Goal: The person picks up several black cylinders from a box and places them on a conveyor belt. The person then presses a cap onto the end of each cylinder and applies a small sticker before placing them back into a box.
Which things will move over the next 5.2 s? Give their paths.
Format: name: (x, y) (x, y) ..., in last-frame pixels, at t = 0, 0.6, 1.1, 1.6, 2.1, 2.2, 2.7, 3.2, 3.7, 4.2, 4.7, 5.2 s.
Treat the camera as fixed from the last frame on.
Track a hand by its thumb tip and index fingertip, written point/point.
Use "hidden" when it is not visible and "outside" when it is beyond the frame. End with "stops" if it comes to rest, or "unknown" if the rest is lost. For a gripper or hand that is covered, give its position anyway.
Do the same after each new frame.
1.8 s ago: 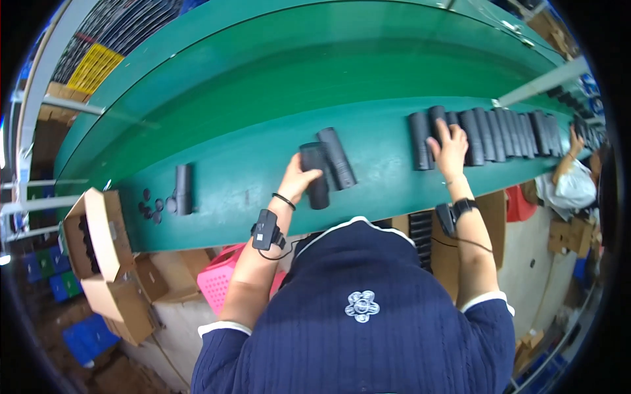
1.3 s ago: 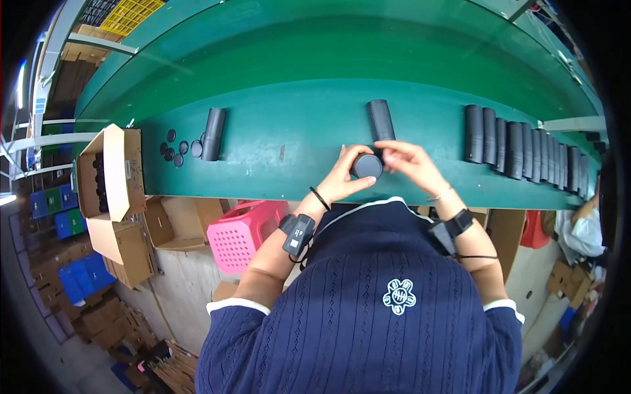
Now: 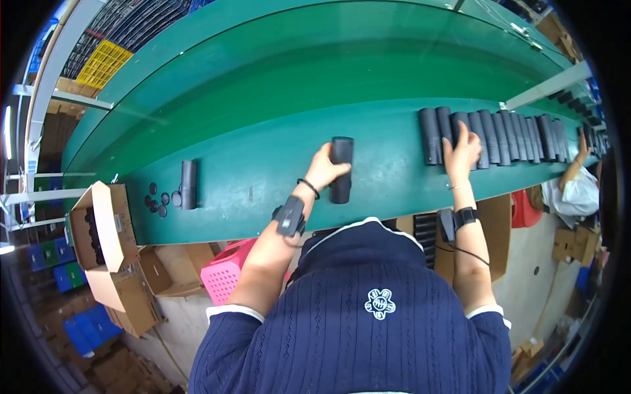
black cylinder: (341, 169) (355, 184) (438, 135) (445, 143) (443, 145) (443, 145) hidden hidden hidden hidden hidden hidden
left hand: (347, 168)/(331, 143) (362, 198)/(355, 168) (407, 148)/(400, 143) (449, 116)/(440, 102) (439, 109)/(431, 95) (425, 108)/(418, 98) (425, 238)/(424, 240) (442, 241)/(439, 239) (421, 245)/(419, 235) (421, 248)/(421, 237) (425, 252)/(423, 245) (424, 258)/(419, 259)
right hand: (445, 141)/(457, 124) (364, 179)/(355, 170) (433, 156)/(452, 142) (443, 174)/(450, 180) (450, 186)/(456, 189) (440, 209)/(443, 206) (403, 284)/(400, 283) (423, 286)/(423, 287) (419, 270)/(419, 277) (417, 273)/(425, 278) (418, 261)/(419, 264) (416, 267)/(416, 264)

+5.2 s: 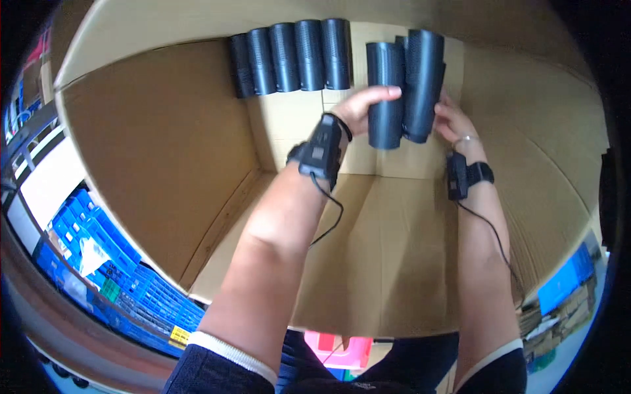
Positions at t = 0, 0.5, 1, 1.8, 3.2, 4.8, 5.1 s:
bunch of black cylinders: (405, 89) outside outside (170, 378) hidden hidden hidden
black cylinder: hidden hidden hidden hidden outside (189, 391) outside
left hand: (394, 89)/(401, 93) outside outside (183, 387)/(180, 370) outside outside/(173, 387) outside
right hand: (427, 102)/(423, 79) outside outside (146, 375)/(125, 349) outside unknown

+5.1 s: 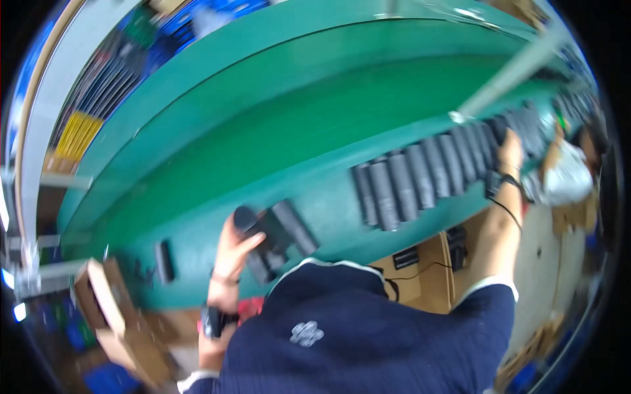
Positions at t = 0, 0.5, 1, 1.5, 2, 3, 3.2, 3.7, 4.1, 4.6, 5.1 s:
black cylinder: (258, 230) (318, 207) (328, 202) (499, 142) hidden hidden hidden hidden hidden hidden hidden
black cylinder: (296, 228) (296, 228) (296, 228) (291, 225) (322, 227) (486, 142) hidden hidden hidden hidden hidden
black cylinder: (274, 254) (274, 254) (274, 254) (274, 254) (274, 254) (281, 232) (308, 227) (310, 227) (475, 147) hidden hidden
black cylinder: (259, 267) (259, 267) (259, 267) (259, 267) (259, 267) (259, 267) (259, 267) (259, 267) (227, 257) (306, 232) (425, 160)
left hand: (262, 237)/(249, 208) (328, 225)/(315, 190) (273, 208)/(296, 182) (296, 217)/(269, 189) (330, 237)/(320, 211) (295, 224)/(280, 197) (318, 241)/(312, 209) (296, 230)/(286, 203) (236, 248)/(218, 241) (316, 246)/(308, 217) (317, 230)/(316, 206)
right hand: (508, 142)/(509, 128) (365, 178)/(356, 172) (342, 233)/(341, 188) (498, 158)/(510, 144) (330, 217)/(323, 212) (480, 148)/(490, 135) (370, 190)/(365, 183) (319, 247)/(321, 204) (473, 158)/(486, 137) (318, 231)/(310, 219) (427, 191)/(439, 159)

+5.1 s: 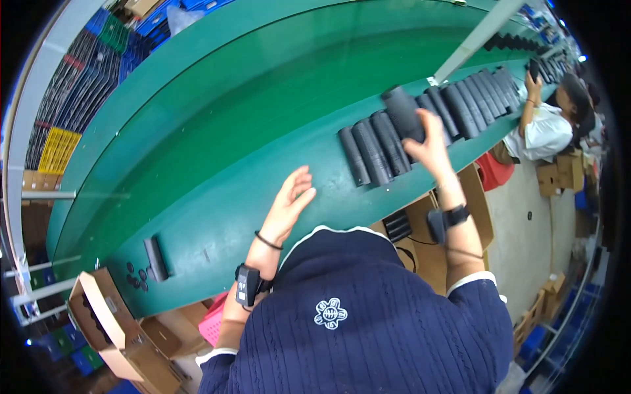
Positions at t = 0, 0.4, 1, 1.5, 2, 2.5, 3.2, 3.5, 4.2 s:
black cylinder: (405, 115) (448, 113) hidden hidden hidden hidden hidden hidden hidden
bunch of black cylinders: (397, 226) (397, 226) (397, 226) (397, 226) (395, 222) (397, 225) (410, 242) (421, 259) (293, 228)
left hand: (312, 191)/(307, 169) (317, 213)/(323, 206) (412, 256)/(411, 259) (404, 221)/(399, 215) (392, 209)/(385, 202) (397, 219)/(394, 216) (408, 238)/(409, 227) (408, 265)/(410, 242) (268, 226)/(284, 220)
right hand: (411, 144)/(418, 113) (454, 169)/(462, 160) (416, 313)/(425, 302) (413, 270)/(416, 264) (399, 236)/(402, 239) (399, 232)/(404, 233) (403, 255)/(406, 247) (412, 285)/(416, 263) (309, 234)/(303, 201)

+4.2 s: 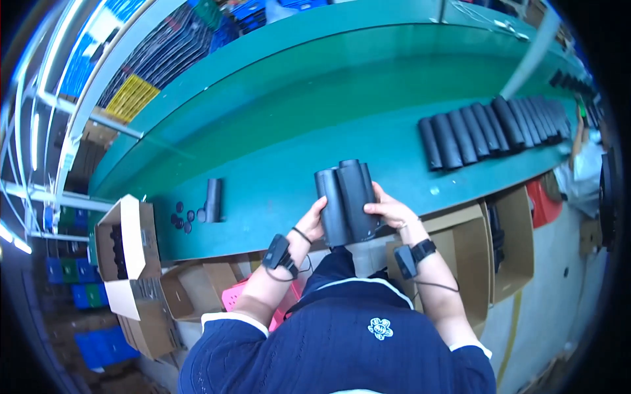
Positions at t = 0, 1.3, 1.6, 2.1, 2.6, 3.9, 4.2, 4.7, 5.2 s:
black cylinder: hidden (288, 185) (279, 184) (295, 157) (498, 114) hidden hidden hidden hidden
black cylinder: hidden (316, 198) (316, 198) (316, 198) (302, 191) (287, 190) (282, 190) (280, 191) (399, 124)
left hand: (324, 196)/(340, 197) (296, 199)/(287, 174) (283, 187)/(282, 174) (266, 161)/(280, 157) (307, 187)/(303, 171) (277, 181)/(288, 172) (285, 186)/(285, 177) (286, 189)/(283, 178) (328, 170)/(307, 163)
right hand: (364, 208)/(364, 181) (297, 173)/(294, 173) (283, 172)/(283, 172) (308, 180)/(308, 149) (495, 129)/(505, 111) (293, 174)/(291, 174) (284, 178)/(284, 176) (282, 178)/(286, 177) (401, 140)/(411, 114)

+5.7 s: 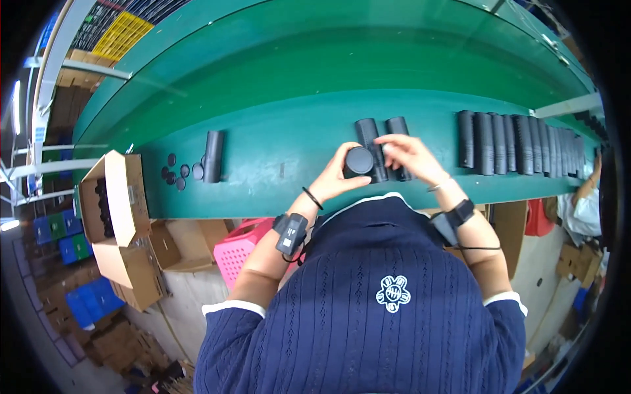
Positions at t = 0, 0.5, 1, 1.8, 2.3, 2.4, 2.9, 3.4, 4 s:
black cylinder: (359, 163) (357, 149) (485, 142) stops
black cylinder: (371, 143) (371, 143) (375, 156) (412, 150) (385, 152) (381, 157) (369, 167) (368, 162) (361, 164)
left hand: (364, 177)/(361, 147) (325, 128)/(344, 120) (377, 157)/(371, 130) (416, 168)/(411, 133) (395, 170)/(382, 132) (385, 171)/(376, 136) (381, 170)/(375, 141) (370, 171)/(365, 139) (369, 182)/(358, 140)
right hand: (391, 148)/(385, 142) (366, 178)/(369, 134) (481, 143)/(491, 131) (401, 179)/(407, 138) (399, 173)/(396, 135) (387, 174)/(384, 136) (380, 169)/(373, 137) (378, 163)/(369, 141) (362, 182)/(359, 146)

